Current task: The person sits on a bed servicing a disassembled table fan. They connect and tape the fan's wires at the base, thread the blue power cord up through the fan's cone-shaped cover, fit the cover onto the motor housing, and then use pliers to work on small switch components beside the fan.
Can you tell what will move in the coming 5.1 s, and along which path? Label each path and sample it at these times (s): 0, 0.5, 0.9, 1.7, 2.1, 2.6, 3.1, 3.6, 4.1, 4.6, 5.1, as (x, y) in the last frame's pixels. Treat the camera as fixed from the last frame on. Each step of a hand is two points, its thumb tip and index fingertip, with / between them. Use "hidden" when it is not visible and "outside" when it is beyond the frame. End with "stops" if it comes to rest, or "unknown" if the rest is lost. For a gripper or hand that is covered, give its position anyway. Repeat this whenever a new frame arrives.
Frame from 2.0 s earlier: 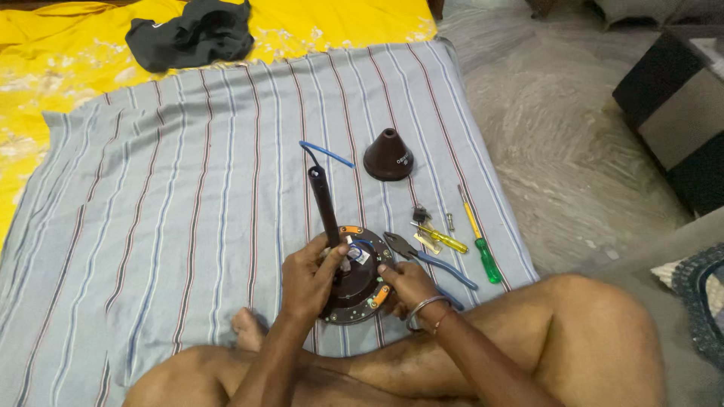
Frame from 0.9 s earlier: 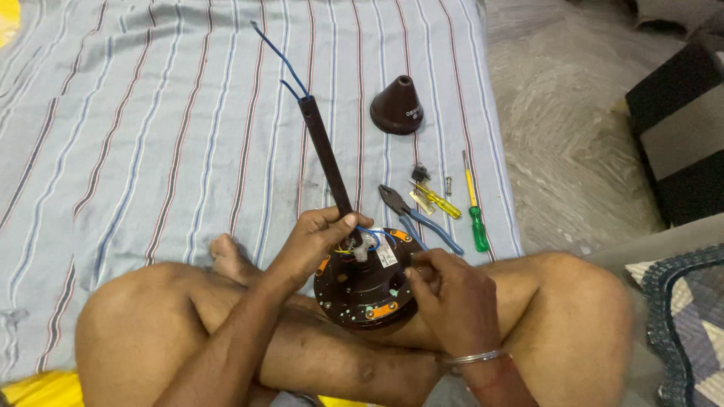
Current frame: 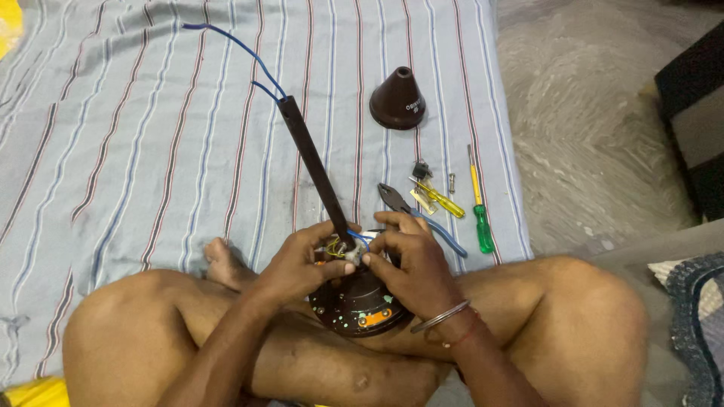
dark brown fan motor with rod: (358, 287) (362, 288) (360, 287) (357, 286) (359, 286) (371, 290) (371, 293) (372, 293) (372, 292) (365, 288) (365, 289)
left hand: (353, 269)/(360, 234) (349, 269)/(361, 234) (351, 266)/(362, 231) (348, 265)/(361, 230) (334, 270)/(326, 260) (360, 273)/(363, 271) (361, 277)/(361, 275) (359, 278)/(364, 274) (365, 277)/(364, 281) (344, 274)/(331, 275) (351, 264)/(337, 240)
right hand: (367, 258)/(374, 251) (383, 253)/(376, 242) (375, 260)/(371, 249) (375, 256)/(370, 240) (371, 259)/(370, 249) (368, 259)/(362, 246) (369, 261)/(361, 252) (371, 258)/(362, 248) (368, 261)/(363, 245) (376, 258)/(370, 245) (375, 249)/(374, 246)

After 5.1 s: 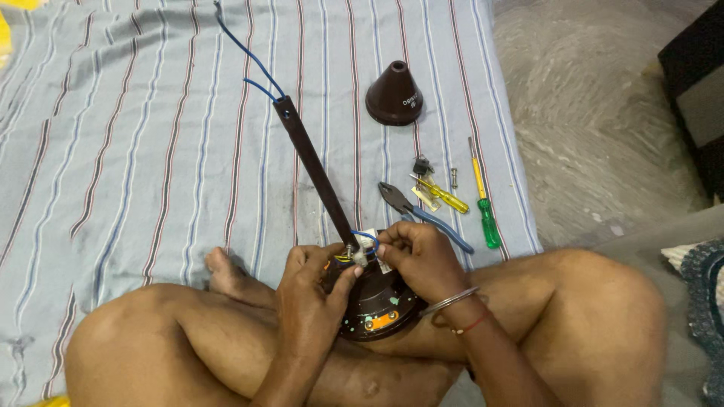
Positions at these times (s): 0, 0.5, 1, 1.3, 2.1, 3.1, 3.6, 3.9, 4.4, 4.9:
blue power cord: (256, 60) (245, 60) (245, 60) (247, 60) (242, 60) (232, 53) (245, 58) (248, 57) (263, 58) (273, 53)
right hand: (379, 249)/(378, 246) (374, 252)/(374, 247) (373, 254)/(371, 248) (374, 252)/(373, 245) (369, 263)/(371, 255) (365, 262)/(366, 256) (368, 262)/(368, 254) (369, 261)/(371, 255) (373, 263)/(374, 258) (375, 259)/(376, 253)

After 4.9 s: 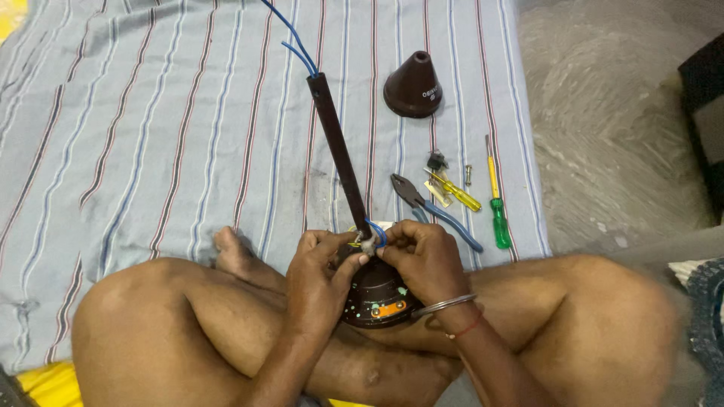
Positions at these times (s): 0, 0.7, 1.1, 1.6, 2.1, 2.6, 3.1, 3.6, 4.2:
dark brown fan motor with rod: (374, 280) (373, 269) (373, 266) (373, 266) (368, 265) (364, 265) stops
small yellow tester screwdriver: (457, 192) (457, 192) (457, 192) (449, 176) (446, 243) stops
blue power cord: (293, 33) (283, 22) (271, 25) (282, 36) (273, 31) (259, 26) (244, 20) stops
left hand: (363, 257)/(354, 234) (364, 249)/(346, 236) (357, 215)/(336, 187) (367, 207)/(380, 216) (360, 203)/(376, 209) (352, 203)/(373, 210) (346, 202)/(366, 214) stops
right hand: (380, 249)/(382, 243) (385, 237)/(382, 233) (456, 189)/(453, 180) (451, 191)/(454, 187) (422, 256)/(429, 235) (412, 266)/(409, 249) (407, 264)/(404, 248) stops

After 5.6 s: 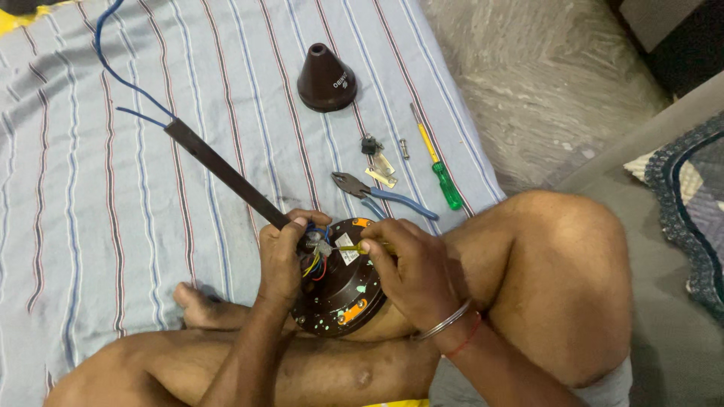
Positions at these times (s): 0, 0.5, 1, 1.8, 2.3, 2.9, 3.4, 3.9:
right hand: (366, 244)/(367, 234) (367, 243)/(363, 226) (361, 240)/(358, 224) (366, 238)/(359, 220) (365, 241)/(358, 223) (364, 238)/(359, 224) (370, 244)/(360, 228) (368, 238)/(364, 231)

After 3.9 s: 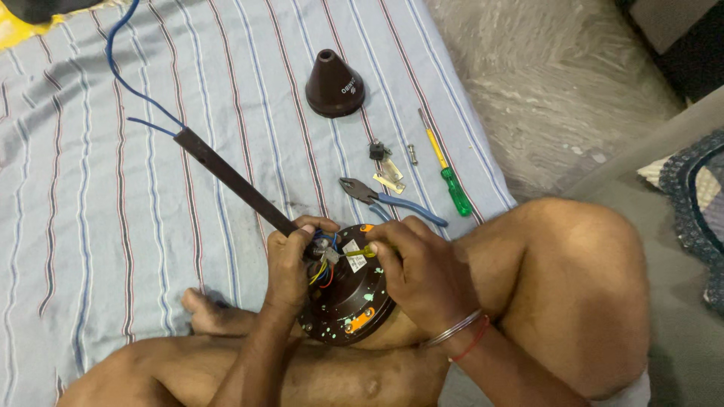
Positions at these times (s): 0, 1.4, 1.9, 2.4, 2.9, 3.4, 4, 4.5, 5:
small yellow tester screwdriver: (366, 252) (364, 254) (371, 252) (362, 251) (397, 206) (344, 219) (345, 226) (363, 214) (383, 266)
blue power cord: (124, 84) (130, 88) (126, 84) (125, 86) (124, 81) (114, 86) (121, 76) (141, 80) (152, 76)
left hand: (307, 228)/(334, 230) (312, 229)/(338, 229) (310, 229)/(336, 231) (308, 230)/(334, 230) (308, 232)/(316, 220) (309, 242)/(312, 227) (314, 243)/(316, 227) (316, 237)/(320, 223) (319, 233)/(324, 225)
right hand: (376, 244)/(372, 237) (375, 251)/(373, 243) (379, 258)/(371, 245) (369, 252)/(366, 242) (409, 217)/(405, 208) (336, 244)/(332, 235) (346, 254)/(346, 248) (350, 233)/(343, 215) (374, 270)/(374, 248)

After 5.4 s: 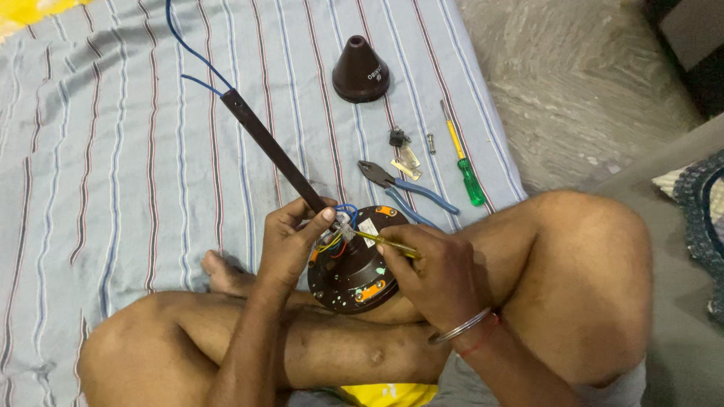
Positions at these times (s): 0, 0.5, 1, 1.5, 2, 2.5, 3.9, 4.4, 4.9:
small yellow tester screwdriver: (389, 244) (389, 242) (388, 242) (385, 239) (378, 235) (375, 236) (368, 235) (362, 235) (402, 200)
blue power cord: (188, 49) (186, 51) (185, 49) (187, 50) (183, 52) (180, 52) stops
right hand: (382, 245)/(384, 231) (385, 246)/(387, 233) (380, 245)/(383, 231) (378, 241)/(381, 228) (382, 233)/(387, 220) (383, 231)/(388, 221) (375, 246)/(374, 232) (370, 253)/(370, 235) (412, 212)/(406, 204)

